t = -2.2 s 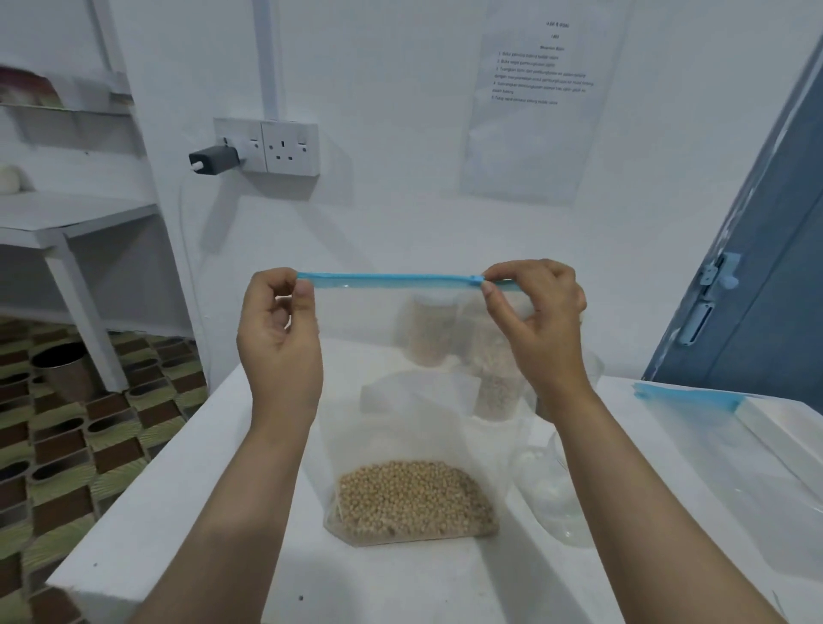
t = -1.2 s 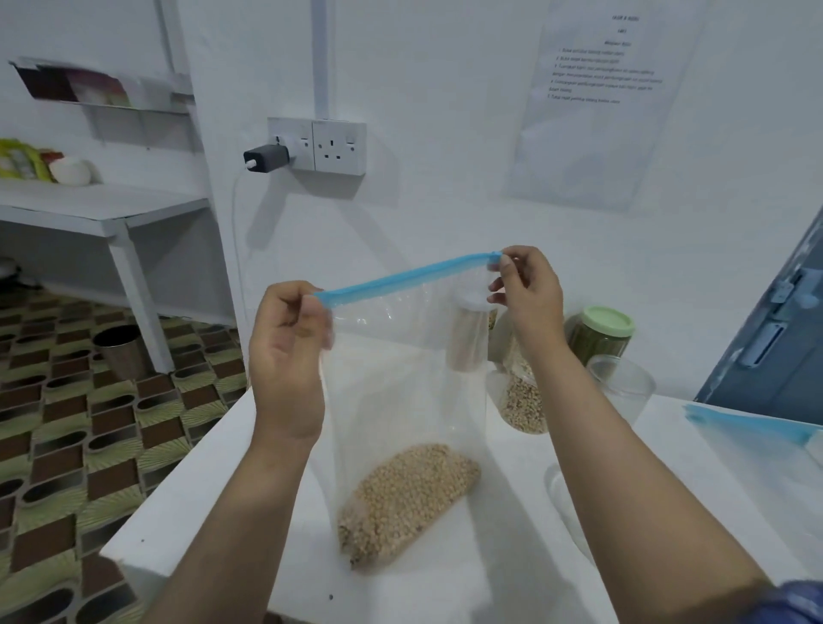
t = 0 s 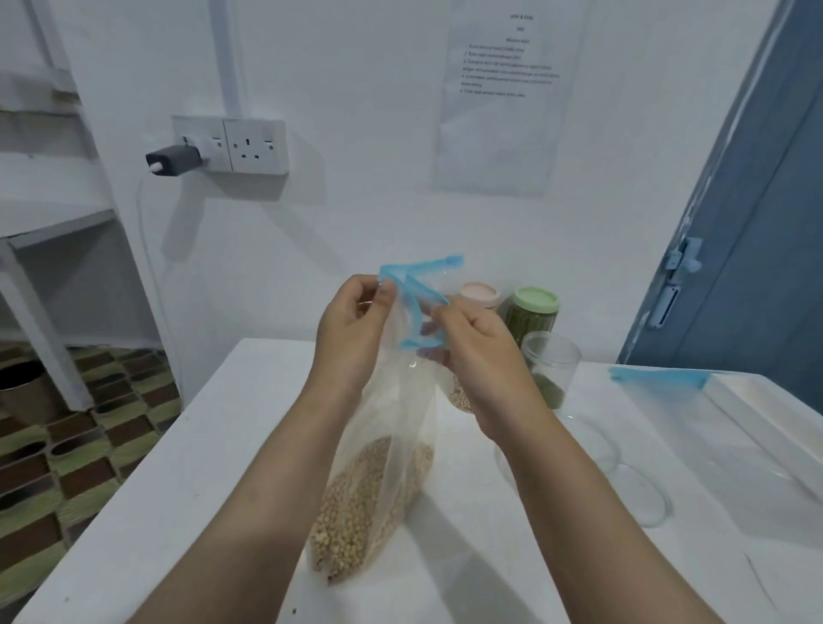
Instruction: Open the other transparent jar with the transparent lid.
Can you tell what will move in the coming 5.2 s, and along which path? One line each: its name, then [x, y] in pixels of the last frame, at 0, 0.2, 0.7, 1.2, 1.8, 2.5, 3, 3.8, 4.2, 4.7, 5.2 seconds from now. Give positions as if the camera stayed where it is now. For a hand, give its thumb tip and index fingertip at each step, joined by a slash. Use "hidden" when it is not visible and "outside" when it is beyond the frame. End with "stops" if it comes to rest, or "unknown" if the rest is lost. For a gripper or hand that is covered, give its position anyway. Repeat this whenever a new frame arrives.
clear zip bag with blue seal: [390, 418] [386, 413] [408, 387] [405, 391] [411, 376] [402, 349] [417, 363] [428, 364] [433, 353] [429, 365] [425, 375]
left hand: [387, 275]/[397, 289] [338, 268]/[353, 284] [340, 265]/[341, 278] [367, 297]/[376, 301] [319, 278]/[323, 279] [355, 249]/[359, 250] [411, 265]/[414, 268] [347, 389]/[353, 391] [336, 330]/[346, 336] [337, 350]/[335, 342] [301, 360]/[308, 363]
right hand: [433, 305]/[404, 314] [464, 305]/[436, 315] [485, 260]/[468, 261] [428, 365]/[477, 304] [534, 295]/[538, 282] [534, 343]/[534, 322] [464, 262]/[470, 253] [490, 246]/[482, 237] [543, 251]/[540, 238] [530, 268]/[528, 254] [533, 284]/[532, 268]

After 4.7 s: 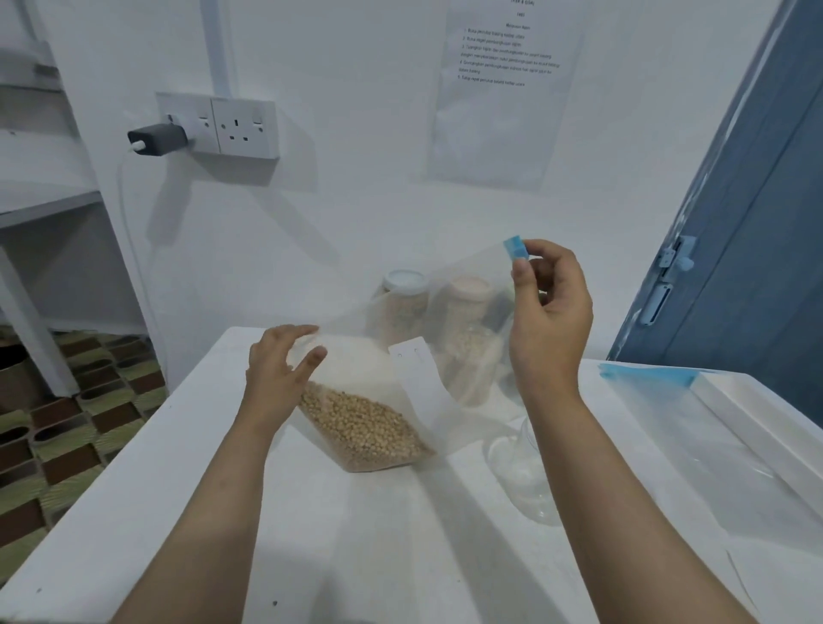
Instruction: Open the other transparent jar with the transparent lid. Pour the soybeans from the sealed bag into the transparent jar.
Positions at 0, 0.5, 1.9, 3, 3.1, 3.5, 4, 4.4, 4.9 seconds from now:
clear zip bag with blue seal: [418, 358] [414, 368] [440, 353] [456, 297] [461, 301] [475, 305] [488, 302] [514, 301] [519, 302]
left hand: [324, 341]/[323, 332] [287, 349]/[295, 353] [304, 298]/[303, 298] [319, 186]/[322, 187] [326, 185]/[330, 184] [340, 162]/[344, 165] [362, 152]/[367, 154] [378, 147]/[383, 148] [394, 141]/[400, 140]
right hand: [523, 261]/[521, 246] [526, 277]/[525, 261] [580, 253]/[581, 231] [636, 214]/[644, 197] [640, 221]/[645, 204] [668, 243]/[675, 227] [661, 250]/[669, 238] [680, 259]/[693, 247] [677, 273]/[690, 260]

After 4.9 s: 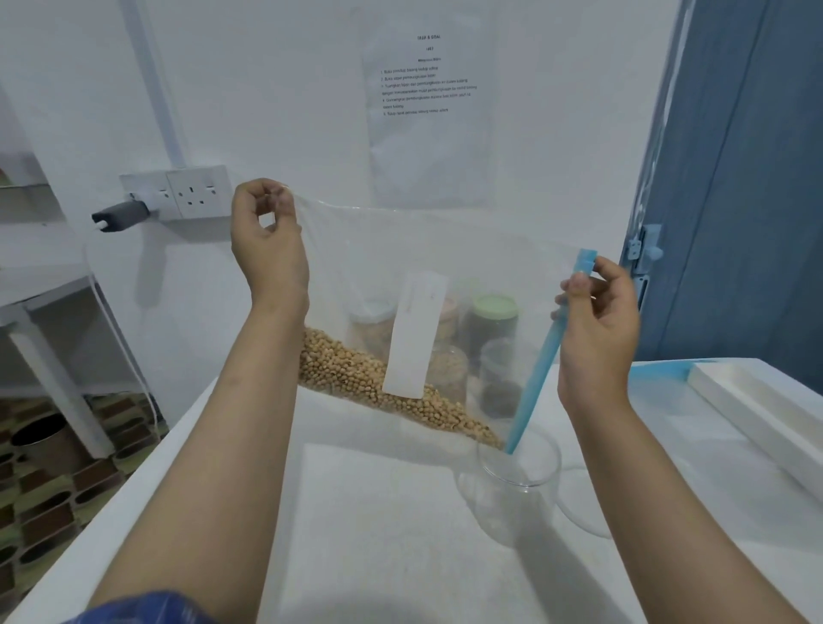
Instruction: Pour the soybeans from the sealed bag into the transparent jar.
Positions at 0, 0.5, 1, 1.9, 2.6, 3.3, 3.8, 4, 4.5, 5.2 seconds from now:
left hand: [283, 190]/[283, 189] [287, 183]/[286, 181] [281, 182]/[281, 178] [301, 172]/[299, 171] [304, 174]/[304, 170] [310, 172]/[309, 168] stops
right hand: [581, 271]/[587, 258] [585, 271]/[588, 257] [588, 270]/[591, 258] [601, 284]/[603, 272] [599, 282]/[603, 270] [600, 288]/[605, 273] [603, 289]/[609, 269] [601, 290]/[610, 260] [603, 289]/[608, 265] [606, 293]/[611, 268]

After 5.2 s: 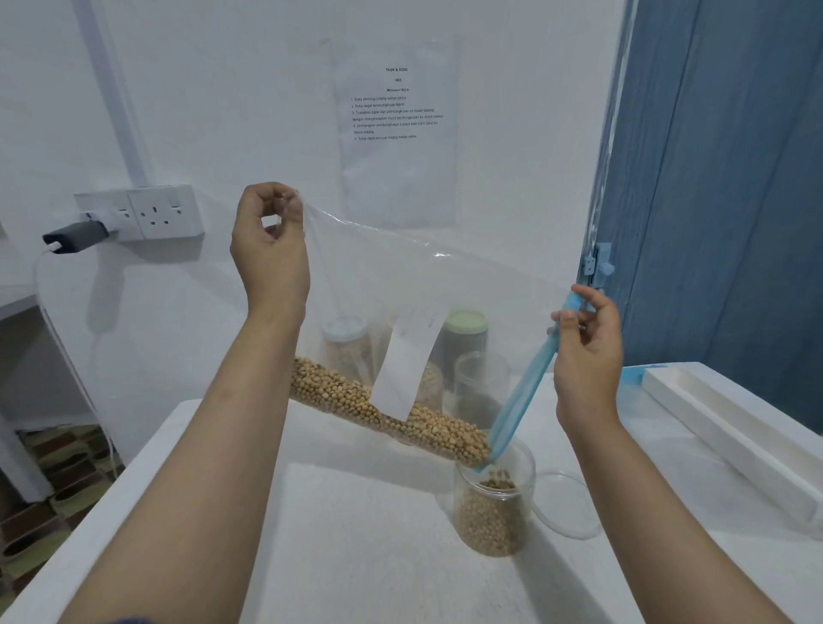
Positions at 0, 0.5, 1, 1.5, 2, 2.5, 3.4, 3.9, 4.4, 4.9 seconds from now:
left hand: [292, 201]/[294, 195] [295, 199]/[297, 194] [297, 198]/[299, 193] [298, 197]/[300, 191] [306, 190]/[310, 183] [320, 186]/[325, 179] [312, 190]/[316, 183] stops

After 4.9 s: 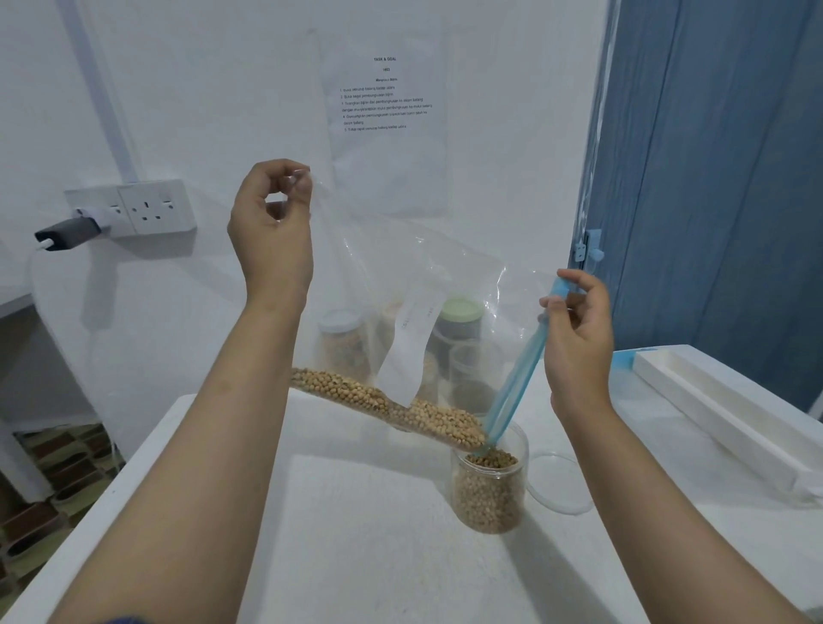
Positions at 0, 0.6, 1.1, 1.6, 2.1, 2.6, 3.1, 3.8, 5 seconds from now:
clear zip bag with blue seal: [411, 332] [412, 332] [412, 333] [413, 333] [421, 331] [425, 333] [424, 331] [422, 330] [428, 323]
left hand: [302, 178]/[307, 171] [302, 180]/[307, 173] [304, 181]/[309, 174] [304, 185]/[305, 184] [331, 177]/[335, 178] [346, 168]/[350, 171] [342, 174]/[346, 176] [344, 159]/[348, 162] [336, 157]/[343, 159]
right hand: [558, 293]/[559, 269] [554, 290]/[555, 269] [548, 292]/[550, 271] [552, 298]/[555, 277] [553, 301]/[555, 280] [554, 302]/[553, 282] [556, 301]/[557, 281] [561, 305]/[561, 285] [574, 304]/[580, 282]

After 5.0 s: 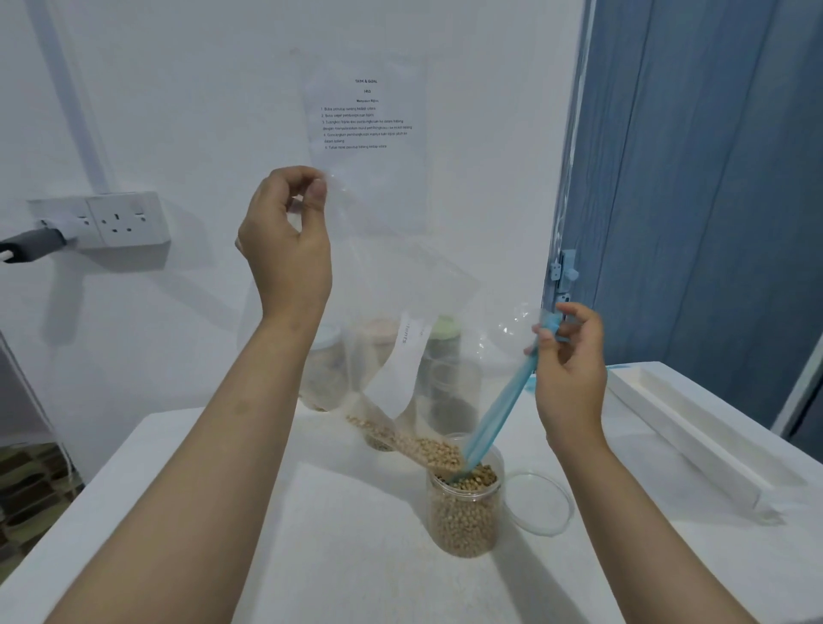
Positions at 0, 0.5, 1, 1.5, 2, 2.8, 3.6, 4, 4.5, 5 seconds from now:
clear zip bag with blue seal: [403, 345] [404, 345] [399, 345] [399, 348] [401, 348] [460, 331] [459, 319] [471, 316] [477, 312] [478, 309]
left hand: [311, 179]/[318, 181] [310, 186]/[319, 187] [298, 192]/[307, 194] [311, 204]/[319, 207] [317, 243]/[295, 211] [394, 351]/[365, 339] [399, 345]/[384, 313] [404, 337]/[388, 303] [409, 332]/[395, 294] [404, 335]/[393, 298]
right hand: [546, 326]/[552, 305] [547, 325]/[540, 302] [545, 326]/[540, 306] [487, 307]/[485, 283] [480, 292]/[466, 290] [563, 312]/[547, 310] [562, 317]/[547, 298] [581, 309]/[566, 306] [593, 312]/[576, 316] [598, 306]/[607, 270]

